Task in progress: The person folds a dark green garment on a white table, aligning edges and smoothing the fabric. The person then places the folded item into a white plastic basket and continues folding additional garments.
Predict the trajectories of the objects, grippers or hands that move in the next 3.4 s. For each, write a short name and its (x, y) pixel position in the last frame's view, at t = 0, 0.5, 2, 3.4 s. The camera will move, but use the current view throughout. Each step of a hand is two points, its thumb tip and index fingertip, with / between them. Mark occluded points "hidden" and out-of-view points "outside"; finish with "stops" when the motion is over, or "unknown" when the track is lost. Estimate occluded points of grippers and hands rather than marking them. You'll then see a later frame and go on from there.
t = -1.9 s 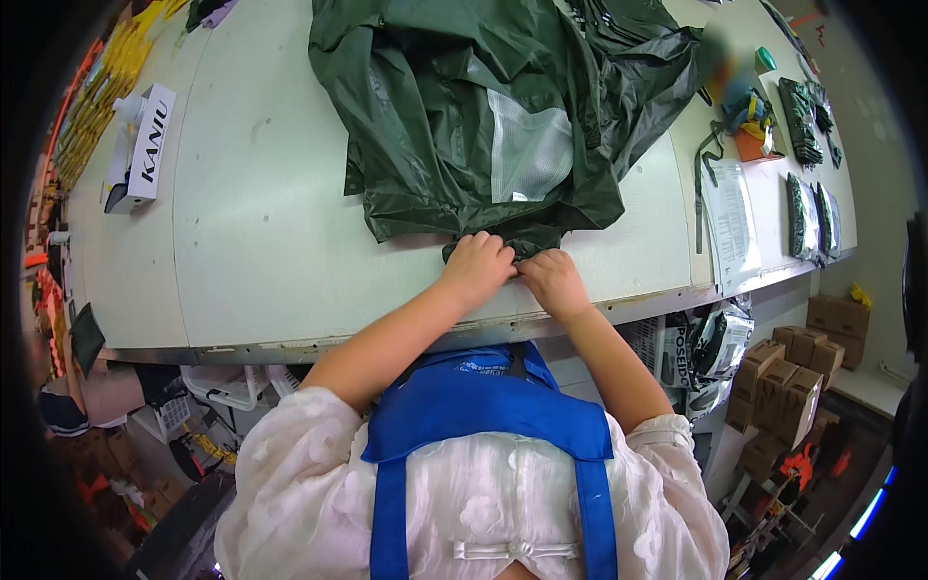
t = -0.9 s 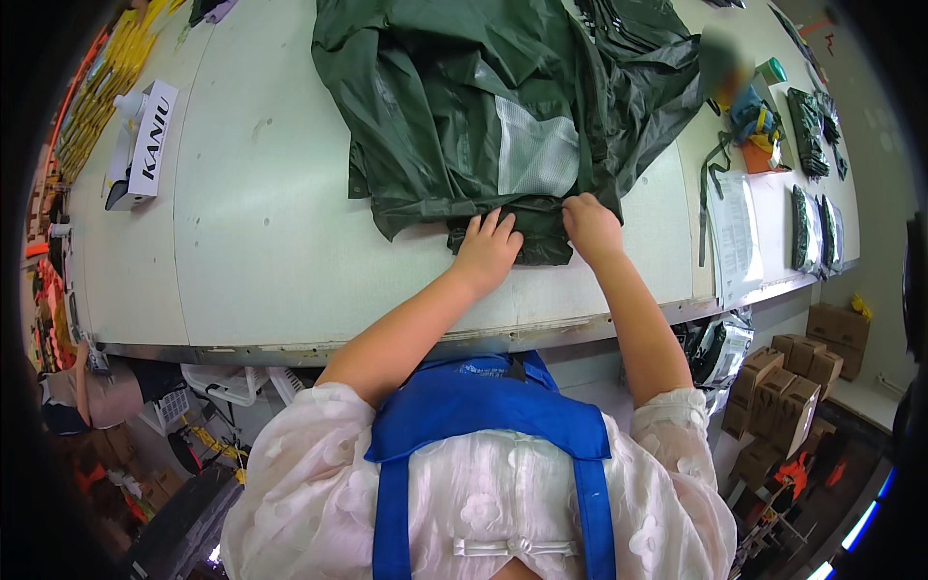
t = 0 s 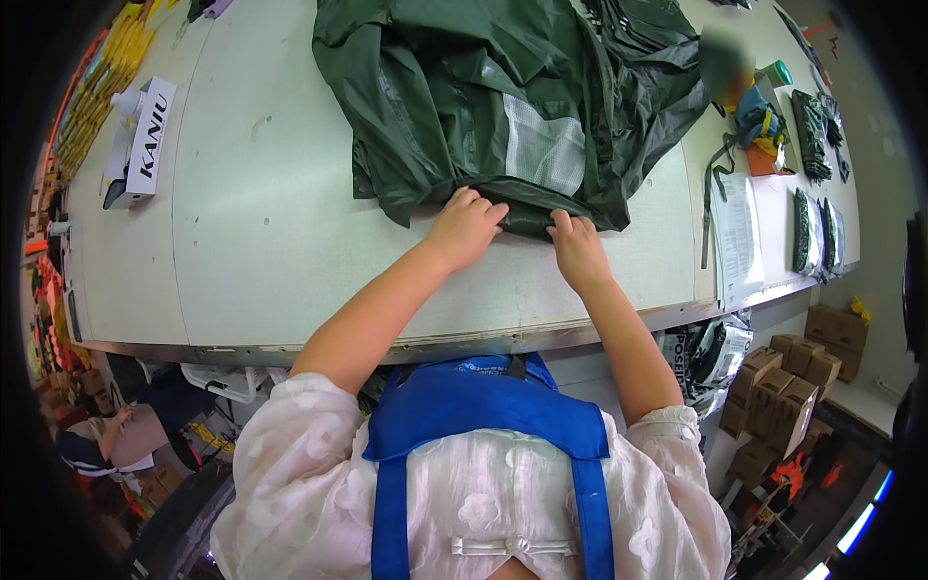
dark green raincoat: (486, 113) (486, 104) (492, 133) (500, 132)
left hand: (494, 232)/(502, 207) (489, 209)/(502, 182) (548, 275)/(550, 269) (562, 270)/(559, 267)
right hand: (550, 238)/(553, 216) (572, 224)/(572, 219) (584, 277)/(582, 265) (573, 277)/(579, 271)

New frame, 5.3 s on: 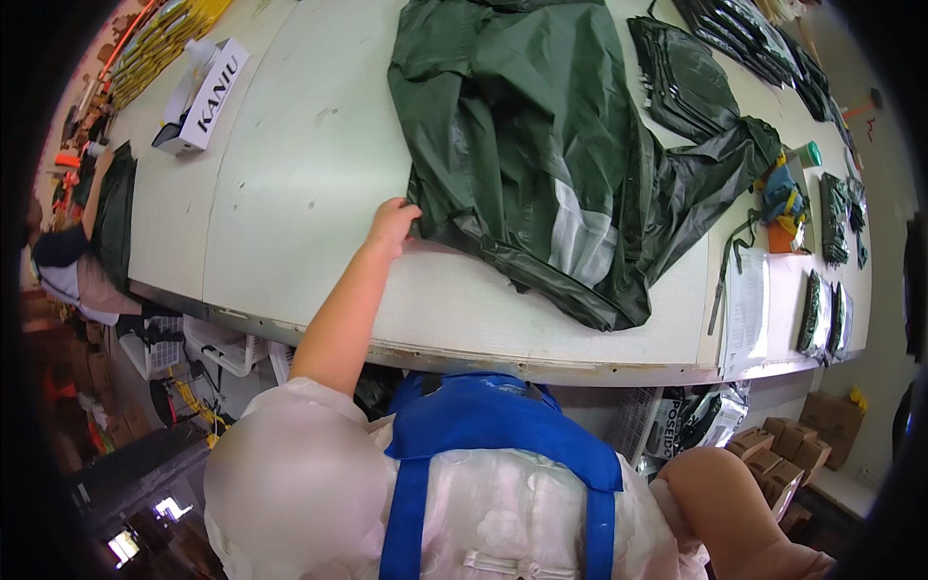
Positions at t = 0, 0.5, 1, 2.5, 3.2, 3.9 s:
dark green raincoat: (534, 167) (534, 157) (599, 130) (554, 199) (559, 231) (558, 249)
small red thread snips: hidden hidden (667, 235) hidden (703, 317) (656, 340)
left hand: (418, 206)/(418, 204) (508, 272)/(517, 234) (496, 160)/(506, 128) (666, 263)/(679, 237) (627, 341)/(641, 306) (631, 364)/(650, 347)

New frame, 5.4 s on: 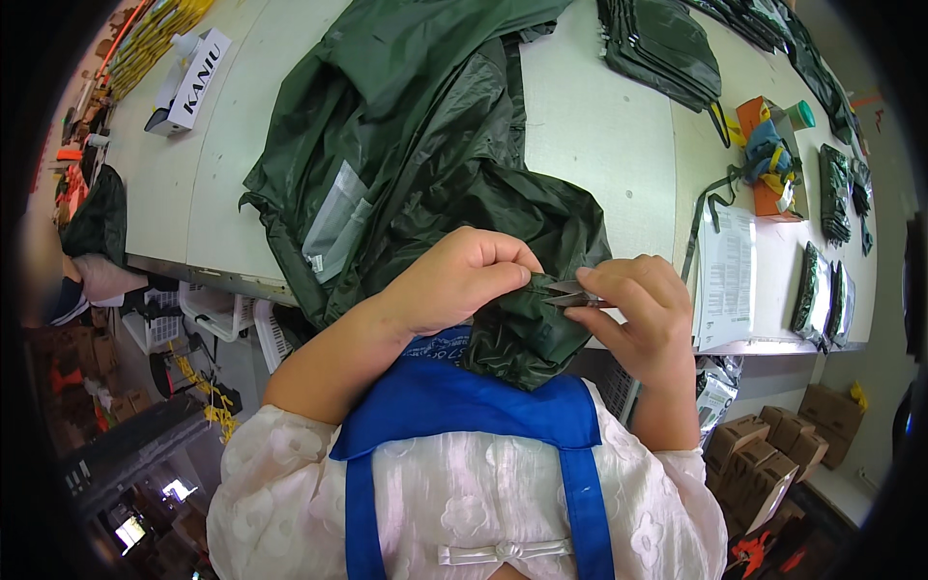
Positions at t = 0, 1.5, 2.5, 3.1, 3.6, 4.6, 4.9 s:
dark green raincoat: (413, 174) (418, 155) (473, 102) (442, 78) (252, 161) (407, 173) (403, 210)
left hand: (520, 279)/(535, 291) (325, 267)/(300, 237) (370, 136)/(378, 138) (363, 41)/(381, 42) (85, 204)/(96, 169) (256, 229)/(257, 219) (263, 264)/(259, 251)
right hand: (581, 312)/(590, 281) (832, 229)/(834, 221) (461, 261)/(469, 248) (565, 381)/(567, 359) (692, 323)/(692, 313) (731, 299)/(728, 292) (661, 315)/(671, 316)

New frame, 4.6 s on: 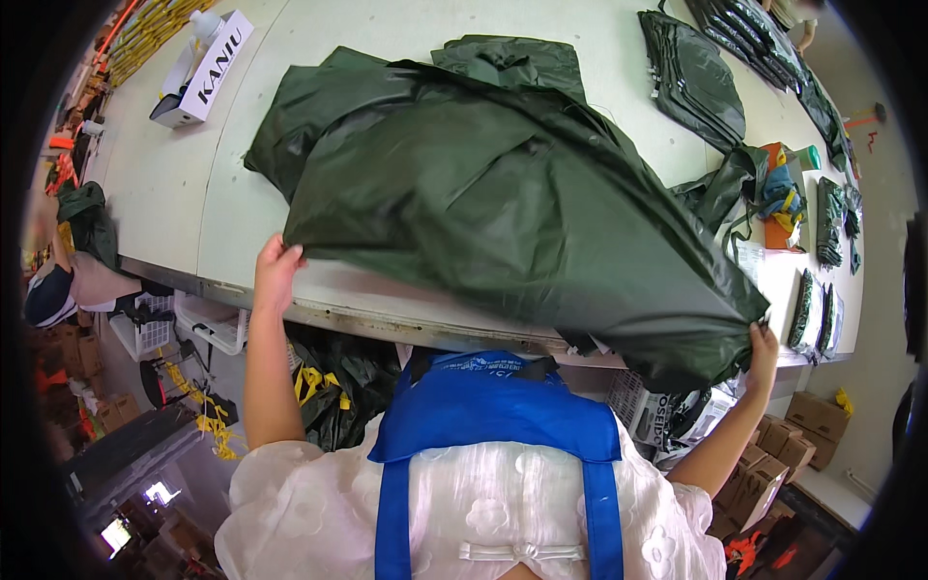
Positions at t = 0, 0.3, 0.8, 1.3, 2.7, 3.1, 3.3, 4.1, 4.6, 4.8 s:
dark green raincoat: (493, 203) (466, 236) (472, 228) (471, 227) (492, 253) (492, 254) (487, 257) (439, 235) (430, 229) (427, 229)
small red thread snips: hidden hidden (584, 209) (612, 213) (586, 227) (583, 225) (587, 215) (493, 251) (517, 240) (500, 249)
left hand: (299, 247)/(301, 235) (297, 283)/(292, 269) (449, 290)/(455, 282) (556, 240)/(562, 223) (570, 205)/(568, 215) (572, 205)/(567, 218) (560, 187)/(560, 194) (438, 322)/(431, 301) (431, 325)/(436, 314) (432, 329)/(435, 317)
right hand: (752, 326)/(748, 319) (688, 337)/(695, 337) (564, 213)/(571, 220) (589, 217)/(585, 222) (577, 235)/(586, 225) (566, 234)/(577, 224) (575, 225)/(585, 212) (501, 249)/(495, 242) (507, 251)/(507, 230) (500, 256)/(500, 234)

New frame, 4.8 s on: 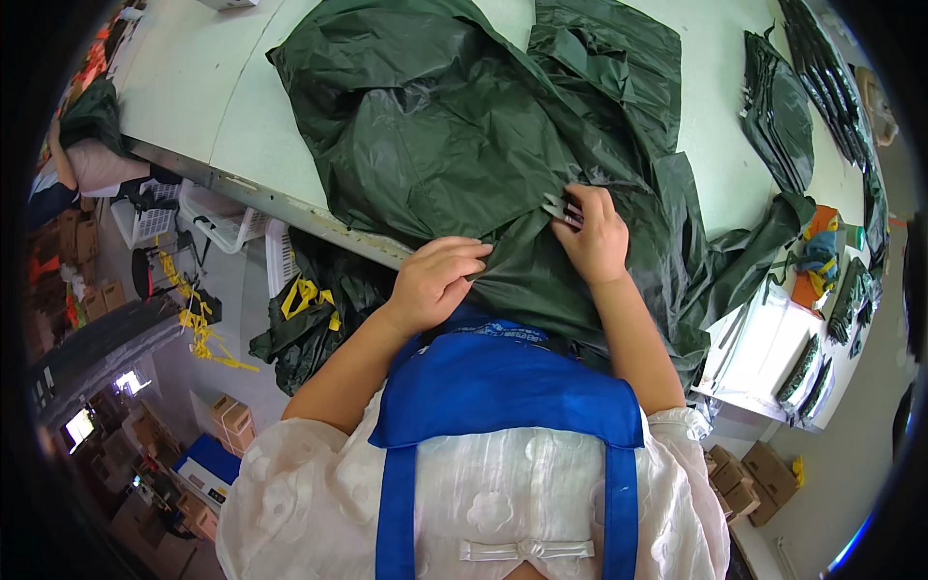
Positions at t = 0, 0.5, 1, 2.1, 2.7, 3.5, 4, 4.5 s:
dark green raincoat: (493, 167) (494, 177) (495, 189) (524, 185) (476, 167) (538, 177) (619, 119) (555, 175)
small red thread snips: (564, 212) (596, 302) (589, 300) (504, 321) (562, 200) hidden hidden hidden
left hand: (469, 278)/(478, 267) (460, 293)/(462, 288) (443, 306)/(444, 297) (497, 135)/(495, 123) (416, 202)/(387, 121) (533, 49)/(594, 45) outside (499, 200)/(495, 193)
right hand: (560, 218)/(570, 197) (592, 288)/(591, 269) (590, 283)/(585, 269) (507, 324)/(490, 309) (538, 197)/(539, 164) (745, 316)/(749, 278) (782, 314)/(795, 298) (677, 233)/(686, 210)

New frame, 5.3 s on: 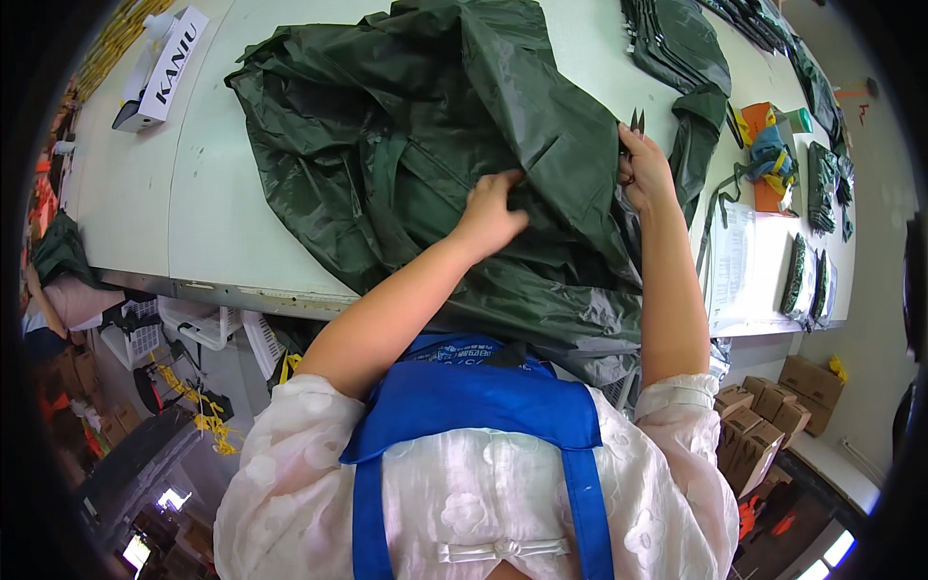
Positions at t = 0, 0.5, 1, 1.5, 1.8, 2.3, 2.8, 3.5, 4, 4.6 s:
dark green raincoat: (464, 167) (477, 181) (464, 172) (467, 170) (463, 179) (464, 183) (470, 182) (476, 175) (451, 170) (366, 157)
small red thread snips: (635, 130) (633, 131) (570, 158) (652, 218) (655, 217) (662, 185) (616, 114) (540, 230) (550, 226) (357, 225)
left hand: (518, 209)/(518, 170) (448, 264)/(452, 256) (507, 206)/(495, 193) (541, 281)/(556, 274) (526, 288)/(534, 283) (524, 253)/(522, 231) (529, 255)/(526, 250) (521, 247)/(522, 240) (372, 179)/(353, 146) (313, 238)/(297, 200)
right hand: (623, 126)/(621, 139) (621, 135)/(621, 139) (585, 164)/(569, 150) (630, 213)/(630, 203) (630, 216)/(630, 206) (639, 186)/(638, 176) (600, 112)/(592, 109) (551, 246)/(556, 224) (543, 229)/(550, 213) (334, 235)/(331, 236)

